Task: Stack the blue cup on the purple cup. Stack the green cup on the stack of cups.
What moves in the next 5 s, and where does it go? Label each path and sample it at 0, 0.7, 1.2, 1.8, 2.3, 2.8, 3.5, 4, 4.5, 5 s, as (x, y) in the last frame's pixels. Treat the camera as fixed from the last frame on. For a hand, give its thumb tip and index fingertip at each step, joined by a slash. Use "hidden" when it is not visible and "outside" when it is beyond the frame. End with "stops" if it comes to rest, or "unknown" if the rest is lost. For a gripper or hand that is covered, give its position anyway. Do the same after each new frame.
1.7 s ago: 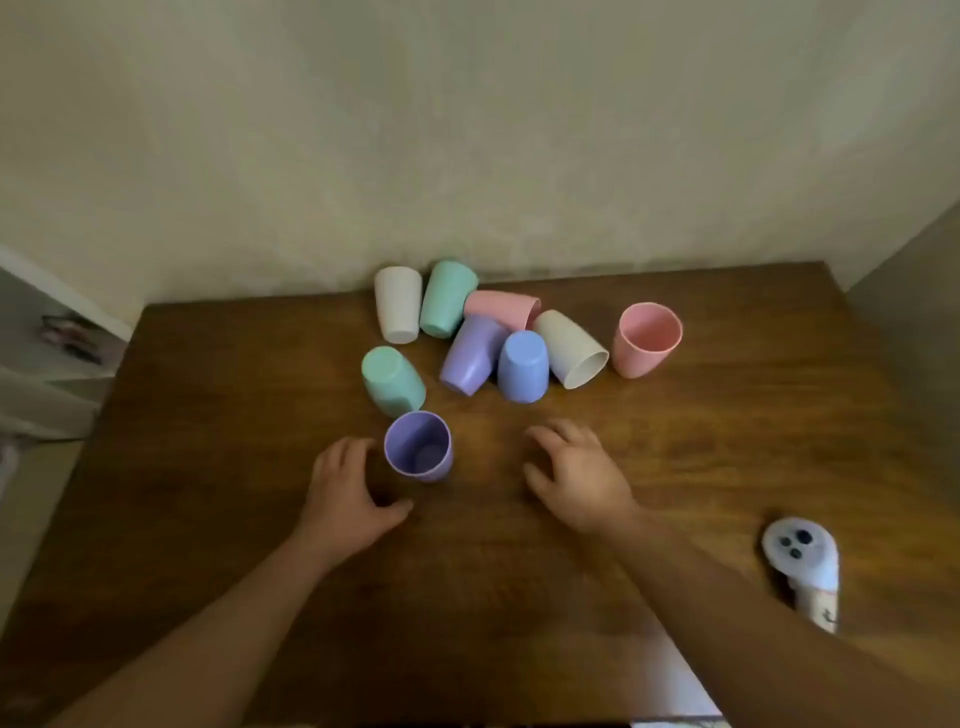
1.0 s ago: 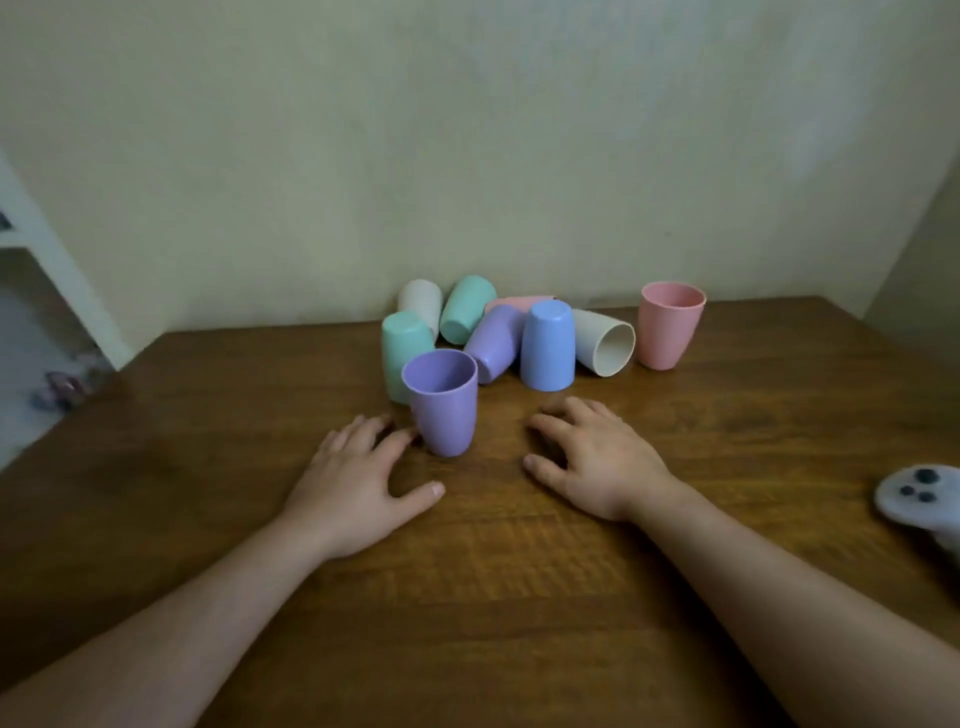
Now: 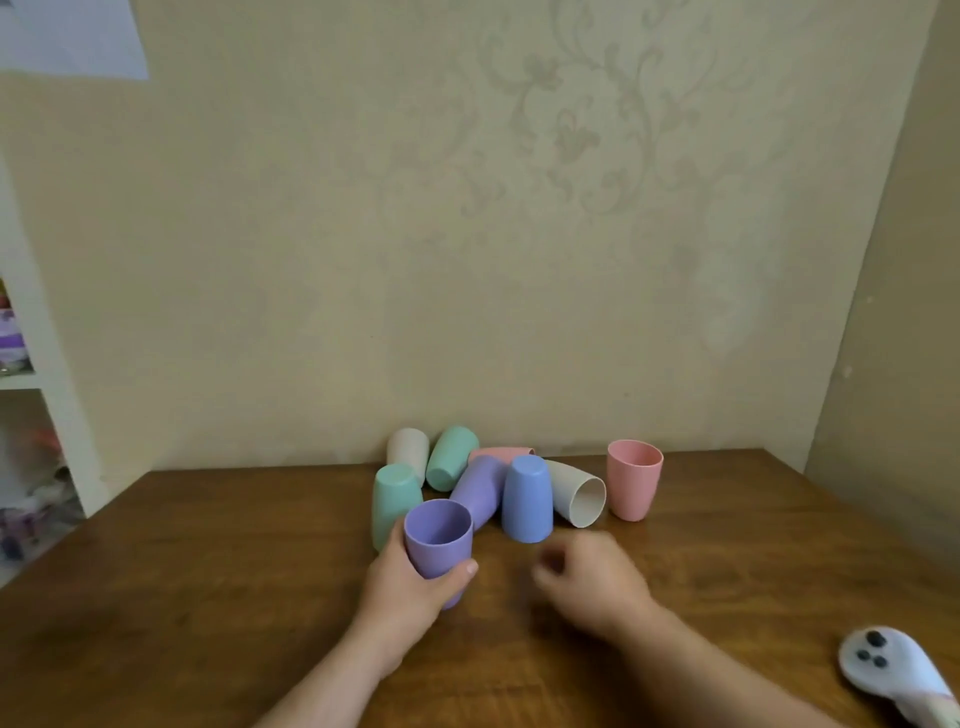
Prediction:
purple plastic cup: (439, 549) (440, 546) (439, 550) (441, 546) (438, 571) (493, 564) (500, 557) stops
blue plastic cup: (526, 498) (529, 538) (533, 537) (527, 501) (448, 513) (495, 509) (500, 504) (502, 504) (500, 505) (508, 521)
green plastic cup: (394, 504) (394, 504) (394, 504) (394, 504) (394, 504) (394, 504) (395, 519) (391, 529) (488, 400) (508, 463)
left hand: (474, 567)/(440, 521) (478, 561)/(426, 511) (480, 567)/(432, 519) (475, 570)/(430, 520) (474, 584)/(439, 523) (464, 627)/(475, 590) (372, 531)/(404, 477) (426, 558)/(381, 510) (515, 425)/(461, 352) (512, 469)/(488, 411)
right hand: (541, 568)/(542, 567) (520, 536)/(539, 485) (528, 550)/(567, 517) (498, 508)/(537, 456) (421, 539)/(461, 467) (471, 566)/(494, 515) (471, 570)/(509, 511) stops

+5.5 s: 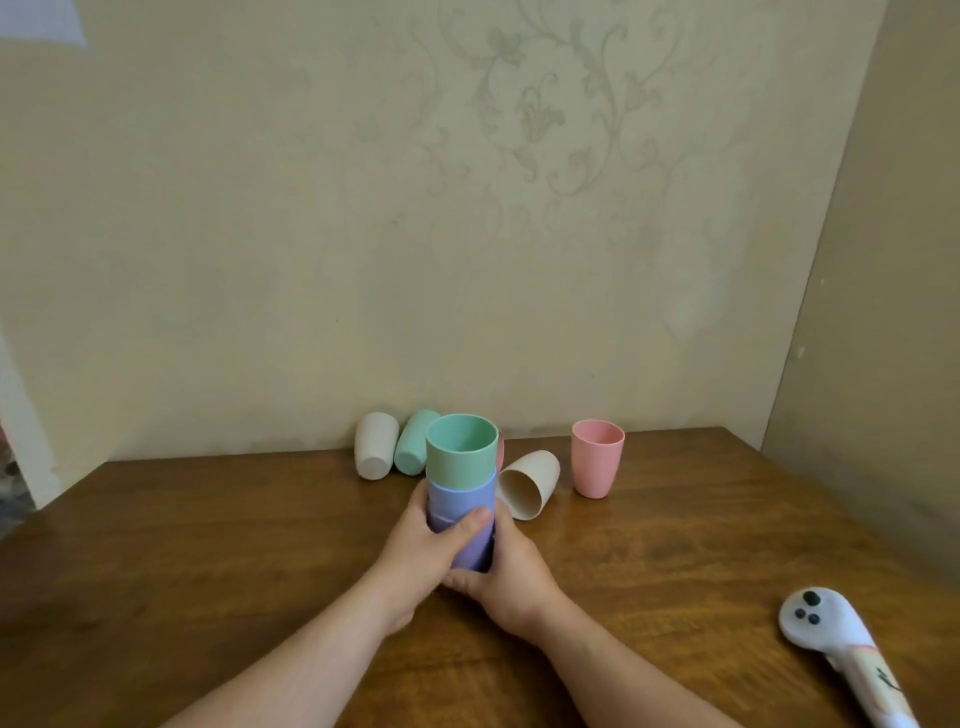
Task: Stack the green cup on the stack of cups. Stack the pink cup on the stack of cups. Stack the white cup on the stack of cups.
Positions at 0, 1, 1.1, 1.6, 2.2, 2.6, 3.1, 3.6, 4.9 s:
purple plastic cup: (466, 545) (452, 535) (451, 535) (429, 553) stops
blue plastic cup: (461, 501) (453, 498) (452, 497) (424, 506) (426, 513) (420, 511) (414, 509) (422, 503) (435, 507)
green plastic cup: (462, 452) (454, 449) (453, 448) (425, 455) (416, 459) (412, 457) (410, 477) (420, 469) (445, 468)
pink plastic cup: (595, 458) (587, 458) (588, 469) (568, 535) (531, 544) (484, 359) (412, 425) (421, 417) (420, 415)
white plastic cup: (530, 483) (530, 483) (530, 483) (530, 483) (530, 483) (530, 483) (530, 483) (530, 483) (509, 520)
left hand: (490, 517)/(460, 475) (488, 518)/(436, 477) (488, 518)/(436, 477) (461, 542)/(414, 490) (449, 485)/(408, 439) (444, 476)/(410, 447) (456, 490)/(413, 461) (460, 497)/(411, 448) (450, 406)/(400, 382)
right hand: (442, 579)/(467, 498) (564, 441)/(606, 428) (562, 451)/(598, 440) (537, 527)/(576, 494) (500, 522)/(539, 494) (460, 321)/(495, 315) (374, 430)/(410, 406) (553, 475)/(528, 418) (487, 529)/(520, 471)

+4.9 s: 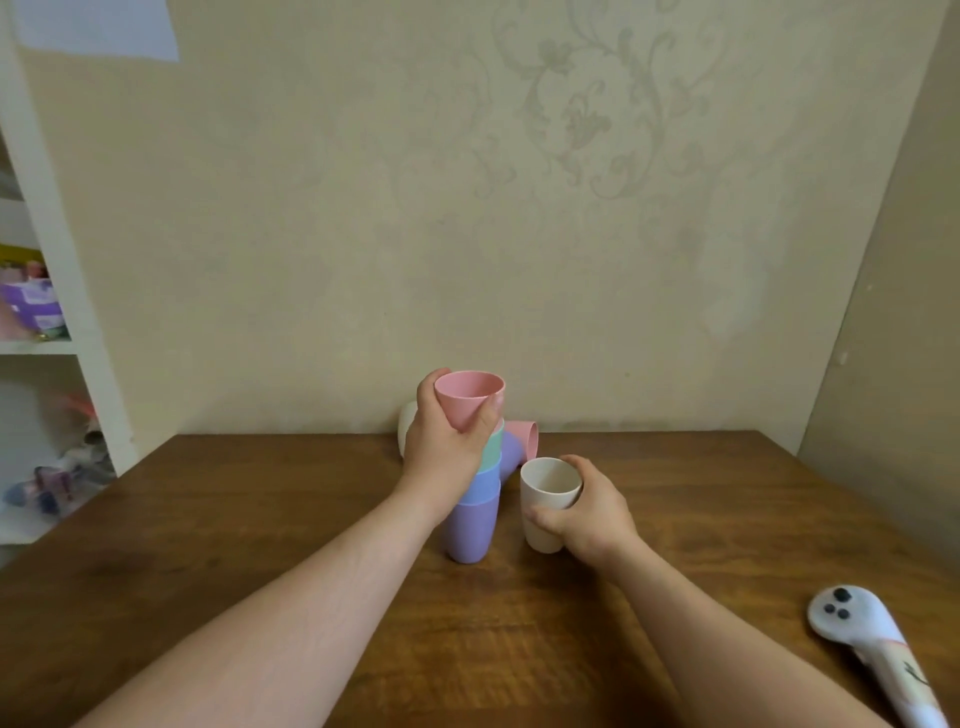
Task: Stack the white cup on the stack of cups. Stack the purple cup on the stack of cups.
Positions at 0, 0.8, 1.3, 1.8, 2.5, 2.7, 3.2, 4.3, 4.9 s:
purple plastic cup: (471, 530) (468, 532) (468, 530) (421, 510) (421, 507) (439, 520) (443, 530) (443, 529) (450, 510)
blue plastic cup: (480, 486) (480, 493) (480, 487) (429, 470) (432, 469) (452, 481) (447, 486) (448, 486) (456, 474)
green plastic cup: (490, 450) (483, 468) (461, 445) (415, 428) (419, 428) (438, 437) (454, 453) (459, 451) (467, 443)
pink plastic cup: (470, 401) (467, 414) (461, 415) (416, 399) (420, 399) (438, 409) (444, 414) hidden (450, 400)
white plastic cup: (547, 503) (470, 348) (466, 364) (414, 354) (417, 352) (437, 360) (442, 365) (433, 375) (448, 364)
purple plastic cup: (510, 453) (510, 453) (510, 453) (510, 453) (481, 464) (493, 478) (507, 491) (442, 324) (447, 315)
left hand: (498, 394)/(450, 370) (505, 417)/(457, 386) (512, 435)/(474, 399) (457, 427)/(410, 391) (455, 430)/(410, 394) (477, 442)/(430, 401) (484, 410)/(400, 347) (475, 386)/(438, 364) (485, 389)/(438, 354)
right hand: (526, 511)/(556, 460) (440, 351)/(487, 308) (436, 382)/(480, 331) (493, 386)/(520, 364) (470, 484)/(503, 437) (488, 518)/(509, 443) (496, 530)/(530, 448) (438, 368)/(460, 298) (452, 311)/(480, 279)

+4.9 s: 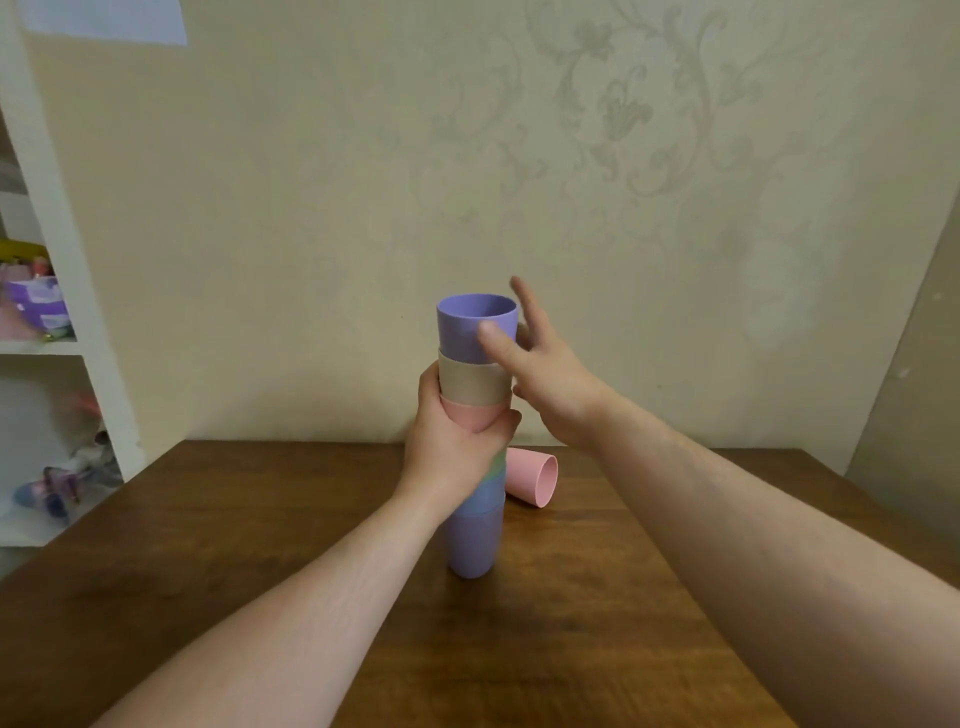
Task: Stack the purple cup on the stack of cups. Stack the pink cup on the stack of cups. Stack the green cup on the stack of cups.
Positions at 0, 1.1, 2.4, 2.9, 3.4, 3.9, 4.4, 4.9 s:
purple plastic cup: (473, 545) (484, 550) (501, 573) stops
blue plastic cup: (480, 503) (490, 503) (503, 521) (500, 522) (502, 521) stops
green plastic cup: (492, 468) (501, 472) (511, 482) (506, 483) (510, 483) (514, 484) stops
pink plastic cup: (474, 419) (485, 420) (526, 445) (518, 446) (511, 440) (512, 444) stops
white plastic cup: (474, 381) (486, 384) (509, 391) stops
purple plastic cup: (477, 329) (489, 331) (515, 336) (502, 340) (511, 345) (516, 347) stops
pink plastic cup: (530, 476) (597, 506) (575, 180) (514, 282) (514, 288) (517, 288) stops
green plastic cup: (555, 492) (555, 492) (555, 492) (555, 492) (555, 492) (556, 521) (609, 522) (603, 514)
left hand: (514, 408)/(461, 367) (523, 420)/(474, 370) (542, 416)/(519, 383) (539, 414)/(512, 381) (546, 418)/(513, 383) (541, 424)/(511, 387) (541, 420)/(505, 374) (545, 416)/(508, 370)
right hand: (480, 321)/(510, 284) (579, 513)/(610, 469) (547, 151)/(581, 158) (487, 291)/(505, 274) (562, 316)/(543, 325) (569, 556)/(537, 480) (591, 529)/(610, 461) (581, 488)/(616, 462)

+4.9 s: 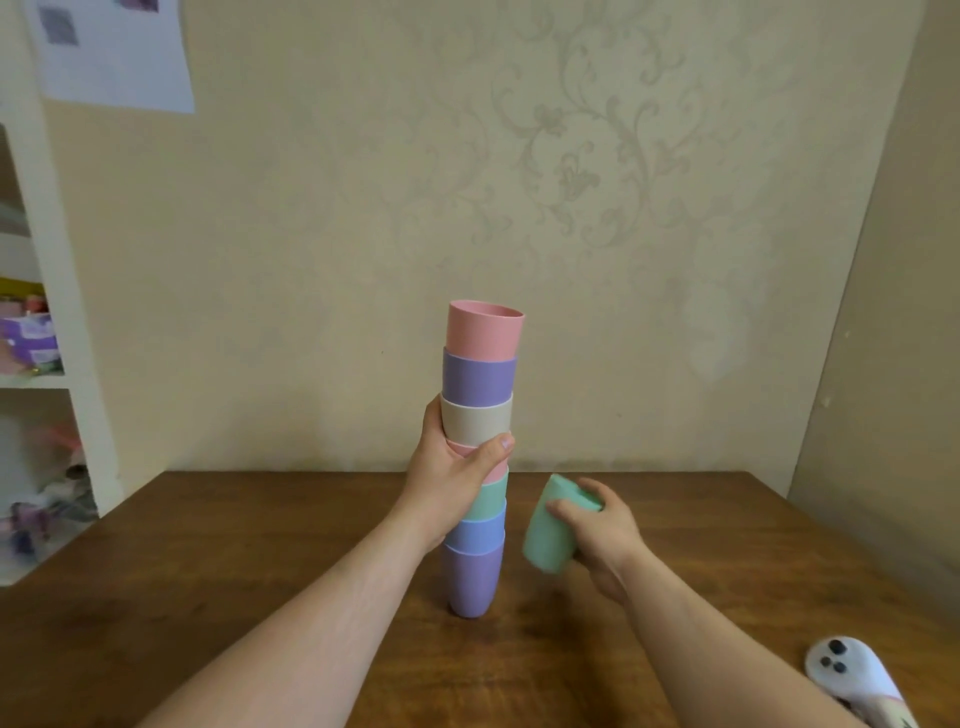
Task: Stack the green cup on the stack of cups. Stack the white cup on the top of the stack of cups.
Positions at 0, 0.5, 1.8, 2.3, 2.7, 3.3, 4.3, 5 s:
purple plastic cup: (473, 582) (470, 583) (468, 583) (495, 570) (521, 534) (519, 535) (507, 563) (507, 564)
blue plastic cup: (475, 534) (474, 535) (472, 536) (488, 527) (515, 498) (514, 494) hidden hidden
green plastic cup: (486, 500) (485, 501) (484, 500) (493, 488) (526, 463) (523, 462) (511, 479) (510, 481)
pink plastic cup: (486, 464) (484, 462) (477, 461) (496, 457) (527, 435) (524, 433) (512, 448) (510, 449)
white plastic cup: (475, 422) (475, 423) (474, 423) (498, 419) (528, 401) (525, 401) (513, 413) (510, 413)
purple plastic cup: (478, 378) (479, 380) (472, 383) (498, 378) (527, 365) (524, 366) (512, 376) (510, 376)
pink plastic cup: (485, 332) (484, 331) (465, 340) (496, 336) (526, 327) (522, 329) (511, 338) (517, 335)
green plastic cup: (558, 524) (555, 215) (467, 286) (496, 290) (533, 286) (528, 285) (522, 289) (516, 290)
white plastic cup: hidden hidden hidden (438, 472) (450, 466) (437, 512) (501, 201) (507, 247)
left hand: (507, 438)/(475, 399) (509, 435)/(474, 397) (511, 440)/(473, 401) (523, 567)/(500, 508) (453, 479)/(460, 453) (434, 552)/(436, 469) (532, 225)/(476, 135) (539, 267)/(483, 193)
right hand: (543, 505)/(575, 483) (552, 187)/(582, 191) (453, 301)/(471, 284) (461, 509)/(491, 462) (493, 480)/(525, 449) (490, 479)/(522, 451) (474, 500)/(510, 465) (472, 499)/(512, 459)

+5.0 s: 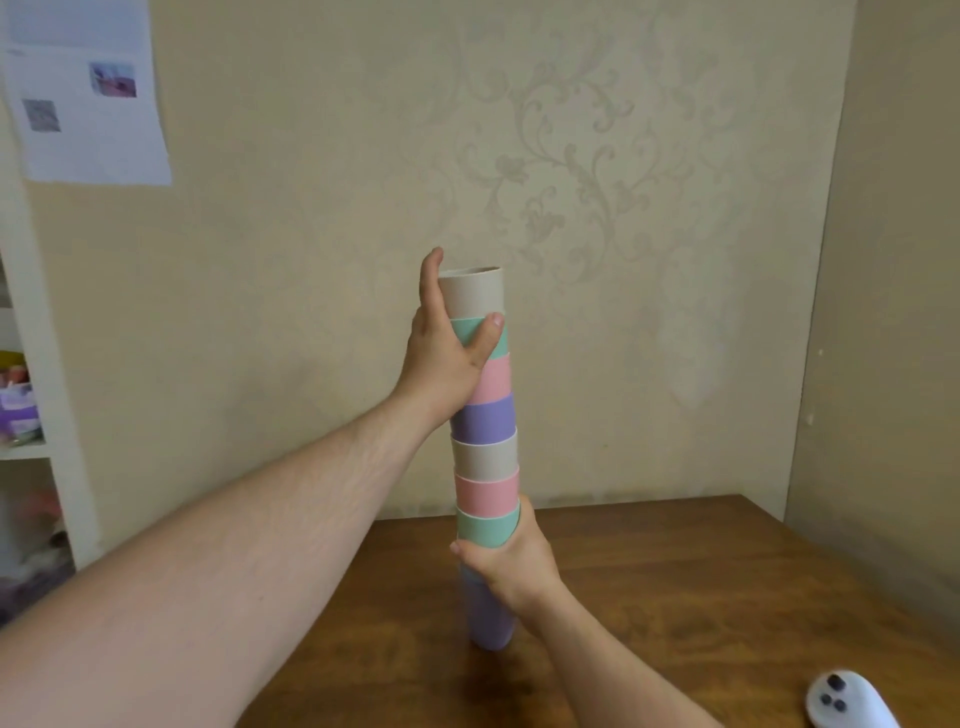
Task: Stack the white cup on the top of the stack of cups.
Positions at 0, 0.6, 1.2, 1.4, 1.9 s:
purple plastic cup: (489, 617) (490, 612) (464, 538) (464, 531) (464, 539)
blue plastic cup: hidden (493, 570) (464, 504) stops
green plastic cup: (487, 528) (488, 532) (463, 478) stops
pink plastic cup: (486, 495) (488, 496) (463, 449) stops
white plastic cup: (485, 458) (486, 458) (462, 420) stops
purple plastic cup: (483, 420) (483, 418) (459, 388) stops
pink plastic cup: (487, 380) (479, 377) (455, 356) stops
green plastic cup: (480, 338) (476, 335) (451, 321) stops
white plastic cup: (473, 294) (471, 290) (447, 288) stops
left hand: (499, 315)/(440, 249) (500, 567)/(455, 471) (478, 541)/(454, 509) (480, 530)/(452, 504) (448, 618)/(439, 582)
right hand: (452, 549)/(492, 503) (474, 643)/(496, 574) (452, 561)/(471, 522) (454, 549)/(474, 515) (493, 625)/(500, 601)

